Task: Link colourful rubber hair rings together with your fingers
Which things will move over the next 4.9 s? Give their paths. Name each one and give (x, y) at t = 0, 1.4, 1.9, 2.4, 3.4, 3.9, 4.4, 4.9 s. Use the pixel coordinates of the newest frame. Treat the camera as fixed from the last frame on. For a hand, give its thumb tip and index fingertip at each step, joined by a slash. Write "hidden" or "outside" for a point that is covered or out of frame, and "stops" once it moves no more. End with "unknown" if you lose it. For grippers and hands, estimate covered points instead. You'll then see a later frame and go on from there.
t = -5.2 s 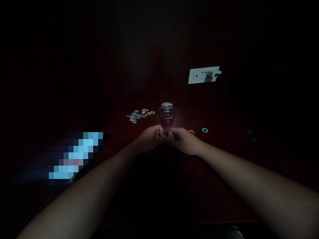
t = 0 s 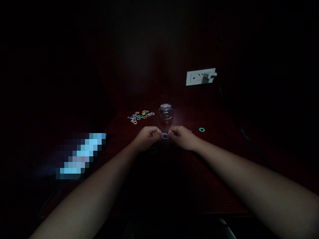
orange-yellow hair ring: (135, 122) (135, 122) (135, 122) (136, 125) (166, 133) stops
left hand: (162, 135)/(162, 138) (148, 126)/(152, 123) (137, 127)/(135, 122) (138, 127)/(138, 126) (165, 134)/(166, 134) (167, 135)/(164, 134) (168, 135)/(165, 135) (168, 138)/(166, 137)
right hand: (169, 136)/(170, 139) (172, 128)/(174, 132) (165, 143)/(176, 145) (165, 143)/(176, 145) (165, 136)/(168, 137) stops

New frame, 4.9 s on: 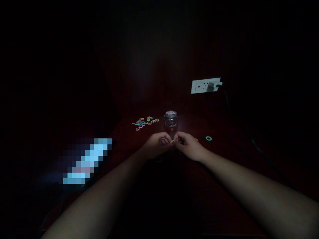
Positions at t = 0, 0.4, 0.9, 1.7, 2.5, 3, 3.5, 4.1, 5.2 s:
left hand: (175, 146)/(172, 145) (174, 144)/(170, 143) (170, 141)/(168, 141) (171, 140)/(169, 140) (173, 143)/(171, 142) stops
right hand: (173, 144)/(175, 145) (172, 145)/(174, 146) (174, 147)/(174, 147) (171, 145)/(174, 145) (173, 143)/(176, 143) (173, 143)/(177, 144) (174, 143)/(177, 143) (173, 142)/(179, 146) (174, 137)/(175, 145)

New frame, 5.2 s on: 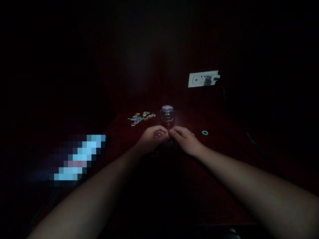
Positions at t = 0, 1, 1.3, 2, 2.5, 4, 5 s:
right hand: (170, 131)/(171, 139) (169, 133)/(173, 139) (169, 134)/(173, 140) (170, 134)/(170, 136) (170, 135)/(172, 135) (170, 137)/(171, 136) (169, 138)/(171, 138)

